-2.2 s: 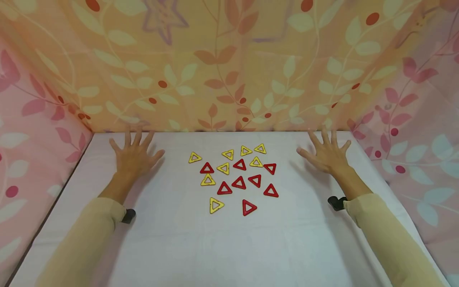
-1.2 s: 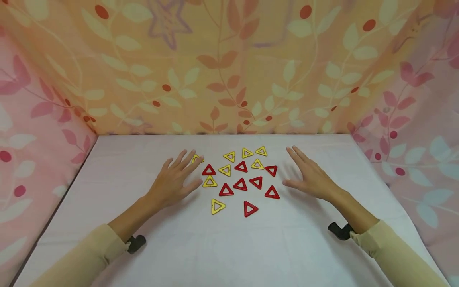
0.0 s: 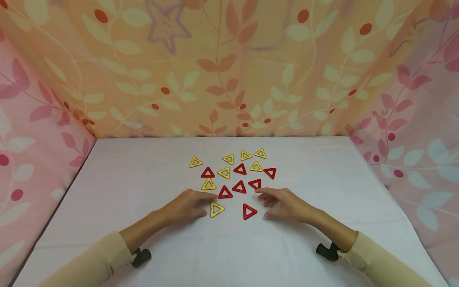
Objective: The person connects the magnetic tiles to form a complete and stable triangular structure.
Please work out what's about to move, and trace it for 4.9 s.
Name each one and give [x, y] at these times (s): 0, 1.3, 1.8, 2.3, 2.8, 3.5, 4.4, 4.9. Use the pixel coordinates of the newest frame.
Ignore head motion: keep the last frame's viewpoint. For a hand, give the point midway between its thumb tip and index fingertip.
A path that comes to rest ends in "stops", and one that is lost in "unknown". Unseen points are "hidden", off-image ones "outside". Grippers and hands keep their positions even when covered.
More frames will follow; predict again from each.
yellow triangular magnetic tile: [217, 210] [222, 213] [226, 212] [229, 212] stops
left hand: [211, 207] [224, 209] [228, 209] [231, 208] [232, 208] [232, 207] stops
right hand: [259, 205] [247, 210] [244, 211] [243, 211] stops

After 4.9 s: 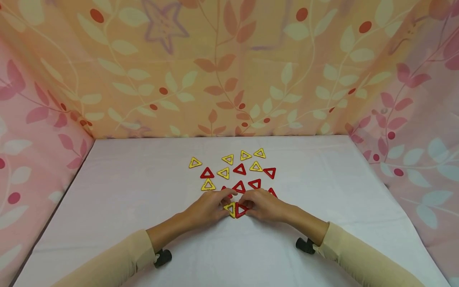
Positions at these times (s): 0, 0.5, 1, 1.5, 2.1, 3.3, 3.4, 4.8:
red triangular magnetic tile: [273, 193] [273, 193] [273, 193] [271, 195] [270, 196] [253, 201] [251, 201] [244, 202]
right hand: [240, 212] [240, 212] [241, 212] [264, 193] [270, 196] [253, 201] [252, 201] [245, 202]

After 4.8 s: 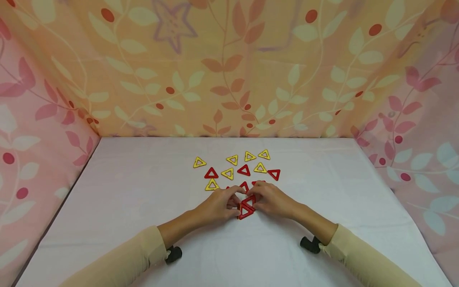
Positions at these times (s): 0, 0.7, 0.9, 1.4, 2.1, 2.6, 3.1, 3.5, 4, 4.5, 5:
red triangular magnetic tile: [257, 183] [257, 183] [257, 183] [257, 183] [257, 183] [257, 183] [257, 183] [257, 183] [259, 187] [259, 188] [261, 195]
right hand: [249, 203] [247, 206] [246, 208] [246, 212] [245, 213] [246, 211] [245, 208] [249, 202] [258, 186] [259, 189] [259, 196]

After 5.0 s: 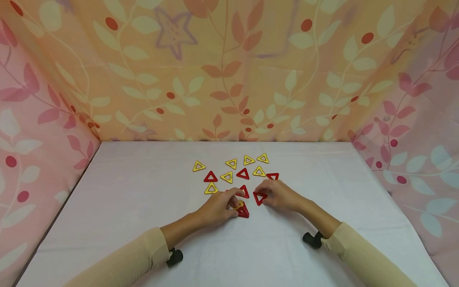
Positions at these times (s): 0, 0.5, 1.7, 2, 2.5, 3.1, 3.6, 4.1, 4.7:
red triangular magnetic tile: [260, 198] [255, 205] [252, 207] [250, 206] [243, 210] [242, 210] [242, 210] [241, 211] [241, 217]
left hand: [241, 206] [241, 206] [241, 206] [241, 206] [242, 206] [241, 204] [240, 203] [239, 210] [238, 215]
right hand: [258, 198] [253, 205] [250, 206] [249, 206] [246, 206] [244, 209] [244, 208] [244, 210] [244, 217]

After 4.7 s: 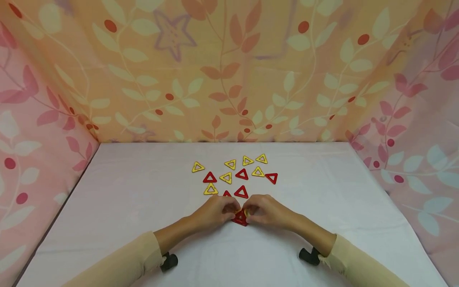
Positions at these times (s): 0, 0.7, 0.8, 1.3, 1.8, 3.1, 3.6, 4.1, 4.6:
red triangular magnetic tile: [240, 218] [237, 228] stops
red triangular magnetic tile: [227, 194] [227, 194] [227, 194] [227, 194] [228, 198] [235, 197] stops
left hand: [238, 216] [235, 225] [234, 222] [227, 195] [228, 194] [235, 192] [237, 192] [236, 187] [236, 186]
right hand: [243, 217] [241, 227] [242, 223] [245, 194] stops

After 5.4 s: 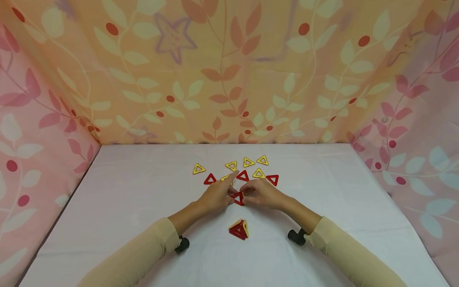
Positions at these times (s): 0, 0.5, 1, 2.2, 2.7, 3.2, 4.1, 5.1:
yellow triangular magnetic tile: hidden hidden [212, 191] [220, 194] [223, 194] [228, 194] [232, 193] [234, 194]
left hand: [236, 188] [221, 180] [209, 185] [218, 188] [223, 189] [227, 190] [231, 188] [234, 188]

